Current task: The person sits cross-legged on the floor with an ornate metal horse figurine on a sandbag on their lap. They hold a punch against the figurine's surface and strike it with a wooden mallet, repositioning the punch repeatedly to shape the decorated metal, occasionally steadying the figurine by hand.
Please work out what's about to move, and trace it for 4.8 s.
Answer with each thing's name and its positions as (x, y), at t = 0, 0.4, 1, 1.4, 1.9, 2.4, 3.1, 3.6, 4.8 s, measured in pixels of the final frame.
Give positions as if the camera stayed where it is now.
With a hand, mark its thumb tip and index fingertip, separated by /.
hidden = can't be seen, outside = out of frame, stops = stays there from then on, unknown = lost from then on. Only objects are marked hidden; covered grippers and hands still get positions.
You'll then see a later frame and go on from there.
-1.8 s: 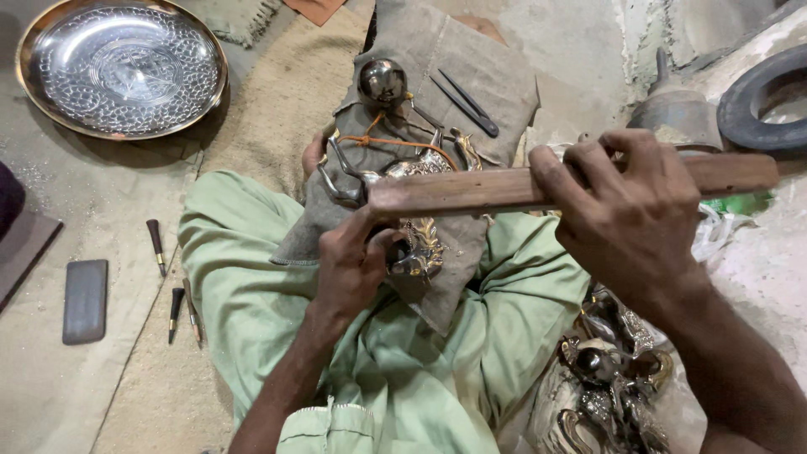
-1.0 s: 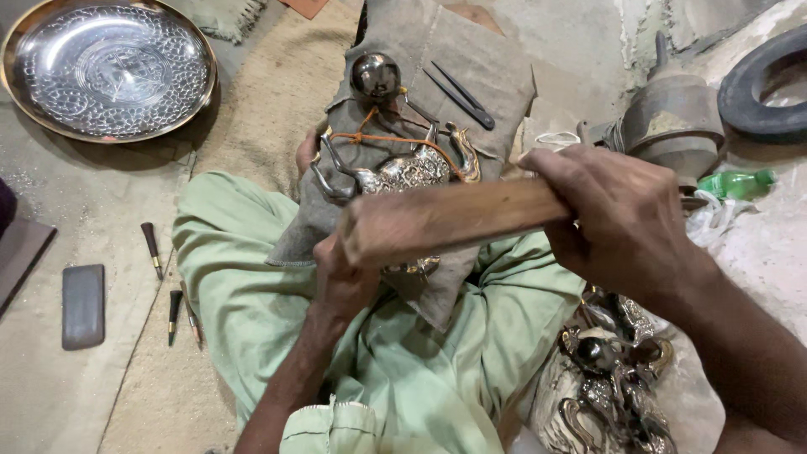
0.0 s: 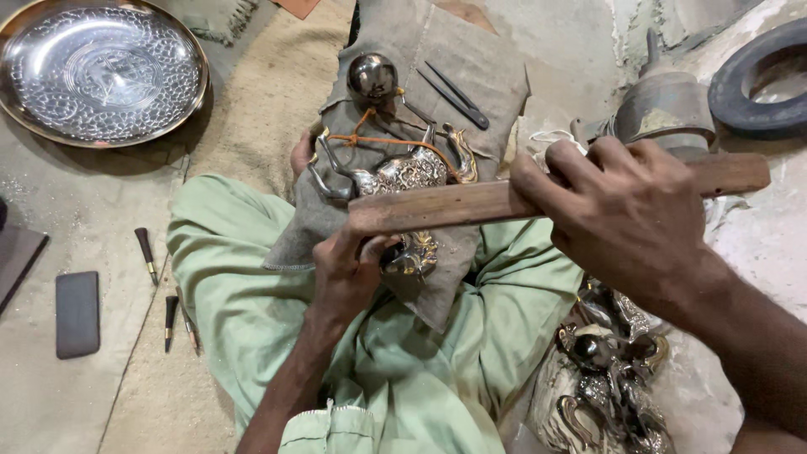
wooden mallet stick: (555, 195) (492, 178) (539, 193) (507, 200) (537, 180) (540, 178) (537, 174) (525, 182) (551, 179)
dark-handled punch: (376, 227) (379, 227) hidden hidden hidden (387, 226) (401, 217) (359, 211) (370, 233)
left hand: (382, 236)/(380, 223) (383, 234)/(379, 215) (384, 234)/(378, 220) (387, 237)/(388, 229) (395, 233)/(389, 216) (398, 235)/(394, 205) (400, 237)/(397, 201) (385, 228)/(364, 191) (400, 229)/(384, 209)
right hand: (544, 191)/(532, 160) (546, 181)/(541, 151) (543, 186)/(534, 160) (538, 189)/(532, 160) (542, 184)/(533, 145) (552, 185)/(544, 149) (554, 190)/(539, 150) (563, 192)/(569, 152) (563, 188)/(557, 153)

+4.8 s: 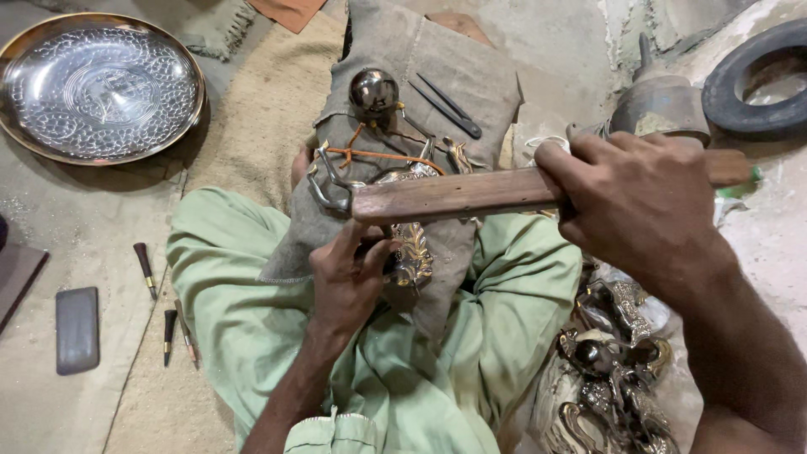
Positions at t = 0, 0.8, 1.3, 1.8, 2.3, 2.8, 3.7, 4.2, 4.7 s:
wooden mallet stick: (545, 187) (544, 186) (504, 190) (508, 182) (519, 179) (480, 183) (501, 185) (492, 186) (441, 214)
dark-handled punch: (366, 243) (359, 238) (355, 238) (352, 237) (347, 242) (343, 240) (334, 247) hidden hidden
left hand: (396, 239)/(379, 220) (384, 236)/(369, 208) (383, 233)/(370, 222) (380, 233)/(365, 221) (376, 231)/(363, 223) (374, 231)/(361, 221) (366, 238)/(346, 223) (353, 239)/(332, 222) (355, 252)/(337, 226)
right hand: (557, 195)/(550, 160) (550, 192)/(547, 156) (536, 186)/(534, 149) (535, 185)/(532, 152) (527, 190)/(522, 150) (521, 189)/(521, 149) (501, 172)/(500, 140) (482, 177)/(487, 148) (475, 189)/(473, 149)

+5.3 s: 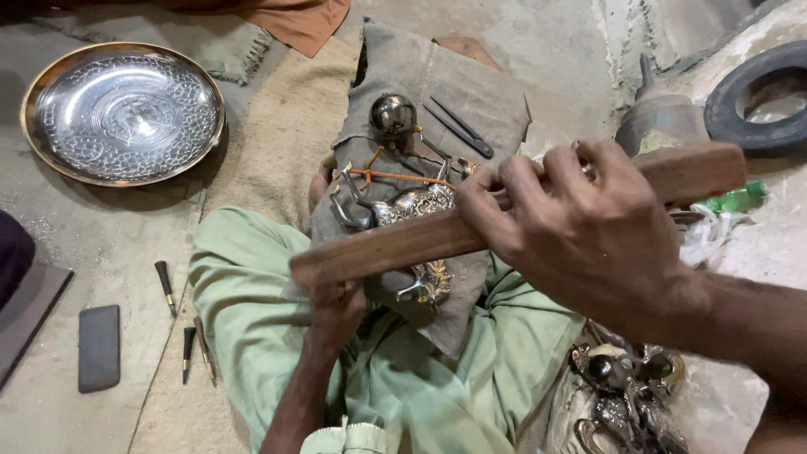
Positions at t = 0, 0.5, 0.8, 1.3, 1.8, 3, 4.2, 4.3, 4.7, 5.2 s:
wooden mallet stick: (511, 218) (504, 230) (512, 243) (537, 248) (516, 308) (537, 327) stops
dark-handled punch: hidden hidden (307, 264) (215, 209) (258, 149) (357, 71) (326, 76) (325, 74) (329, 67) (326, 74)
ornate metal horse figurine on a ball: (414, 207) (414, 207) (414, 207) (414, 207) (414, 207) (420, 216) (453, 168) (457, 162) (479, 147) (478, 155)
orange cord: (400, 177) (400, 177) (400, 177) (400, 177) (400, 177) (426, 164) (381, 139) (388, 133) (401, 134) (400, 139)
left hand: (359, 266)/(352, 243) (381, 270)/(353, 250) (333, 264)/(295, 252) (246, 200)/(192, 189) (285, 164)/(271, 144) (391, 115)/(365, 89) (365, 87)/(349, 89) (370, 83)/(350, 90) (375, 79)/(344, 86) (374, 87)/(347, 91)
right hand: (488, 206)/(488, 172) (483, 215)/(490, 191) (541, 211)/(550, 190) (519, 291)/(541, 282) (529, 298)/(545, 296) (383, 278)/(424, 229) (493, 131)/(466, 147) (527, 106)/(481, 142) (503, 162)/(502, 124) (514, 180)/(511, 147)

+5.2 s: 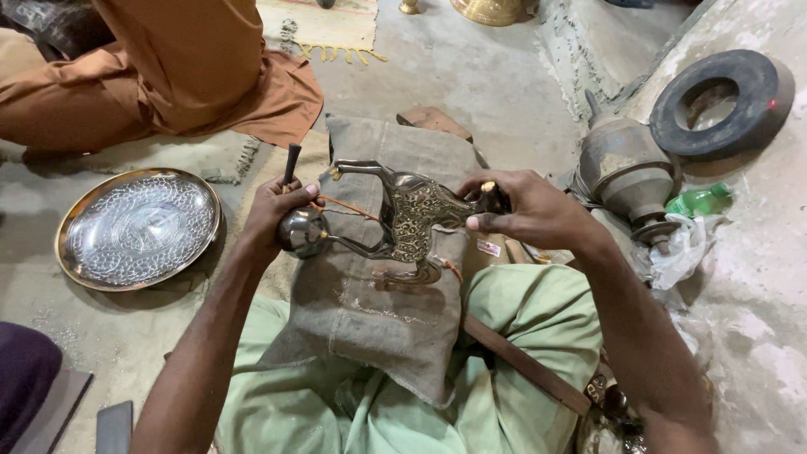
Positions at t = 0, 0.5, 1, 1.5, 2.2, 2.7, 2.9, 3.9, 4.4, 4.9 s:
dark-handled punch: (290, 168) (277, 187) (269, 268) (302, 280) (252, 287) (252, 235) (312, 238) (308, 255) (272, 323) (289, 341)
ornate metal horse figurine on a ball: (416, 212) (398, 213) (447, 162) (416, 193) (388, 261) (390, 264) (388, 260) (365, 265) (347, 293) (368, 297)
flat worn wooden block: (435, 121) (435, 121) (435, 121) (435, 121) (435, 121) (435, 121) (435, 121) (435, 121) (438, 115) (481, 95)
orange cord: (353, 209) (342, 226) (371, 283) (379, 286) (350, 323) (379, 308) stops
left hand: (332, 170)/(310, 177) (319, 190)/(301, 195) (300, 284)/(291, 285) (327, 300)/(309, 292) (282, 267)/(283, 285) (291, 246)/(278, 250) (325, 263)/(307, 262) (329, 269)/(304, 282) (296, 312)/(280, 326) (292, 314)/(285, 323)
right hand: (470, 225)/(464, 197) (455, 184)/(454, 181) (523, 100)/(516, 109) (422, 112)/(414, 123) (375, 204)/(374, 197) (464, 289)/(472, 257) (461, 300)/(463, 275) (472, 216)/(476, 195) (420, 159)/(447, 113) (501, 113)/(493, 118)

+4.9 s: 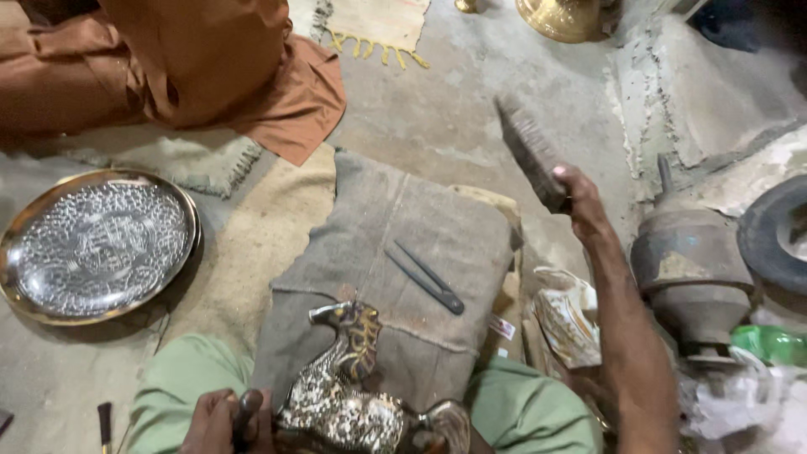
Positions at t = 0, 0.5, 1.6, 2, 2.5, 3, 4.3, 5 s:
wooden mallet stick: (479, 441) (479, 441) (479, 441) (479, 441) (551, 392) (474, 290) (431, 269) (408, 289)
dark-handled punch: (246, 414) (249, 396) (228, 305) (313, 301) (374, 309) (392, 318) stops
ornate metal horse figurine on a ball: (340, 406) (334, 427) (354, 417) stops
flat worn wooden block: (532, 154) (405, 318) (360, 303) stops
black metal dividers: (427, 279) (427, 279) (428, 249) (423, 227) stops
left hand: (256, 377)/(246, 388) (270, 377)/(256, 395) (259, 321)/(246, 324) (313, 334)/(327, 306) (372, 347)/(390, 305) (383, 351)/(398, 301) (374, 355)/(394, 307) (374, 355)/(398, 303)
right hand: (550, 162)/(539, 161) (491, 250)/(471, 263) (462, 253)/(465, 239) (542, 326)/(545, 314) (570, 435)/(576, 418) (597, 355)/(597, 314) (587, 295)/(572, 255) (582, 306)/(569, 271)

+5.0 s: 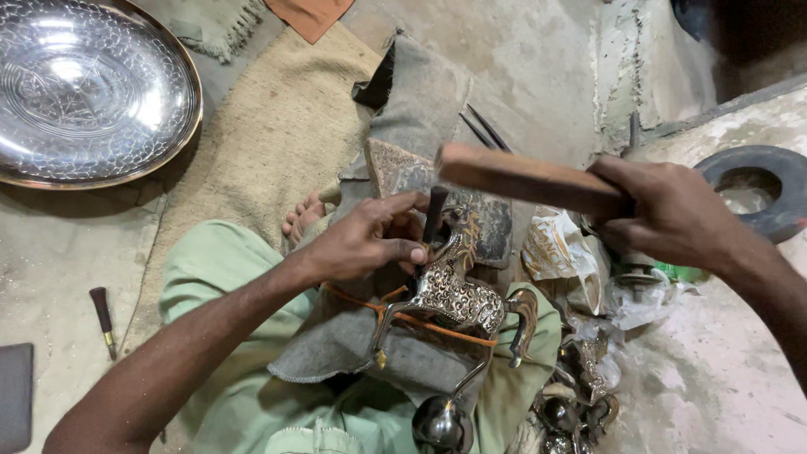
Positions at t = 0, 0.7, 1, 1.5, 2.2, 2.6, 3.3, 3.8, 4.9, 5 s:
wooden mallet stick: (542, 184) (550, 184) (584, 138) (542, 209) (556, 206) (550, 223) (554, 234) (567, 225) (562, 270) (634, 254)
dark-handled punch: (432, 219) (436, 227) (438, 230) (441, 234) (445, 235) (447, 241) (449, 250) (447, 248) (461, 265) (466, 275)
left hand: (422, 253)/(442, 209) (426, 262)/(450, 223) (423, 263)/(447, 219) (426, 265)/(448, 221) (427, 271)/(452, 222) (431, 275)/(458, 234) (433, 281)/(463, 238) (435, 285)/(462, 250) (433, 299)/(469, 251) (438, 302)/(476, 258)
right hand: (600, 226)/(596, 196) (602, 229)/(588, 188) (602, 236)/(588, 205) (596, 244)/(586, 201) (591, 247)/(590, 218) (593, 259)/(600, 232) (601, 275)/(608, 239) (611, 274)/(617, 240) (581, 315)/(603, 278) (575, 322)/(595, 300)

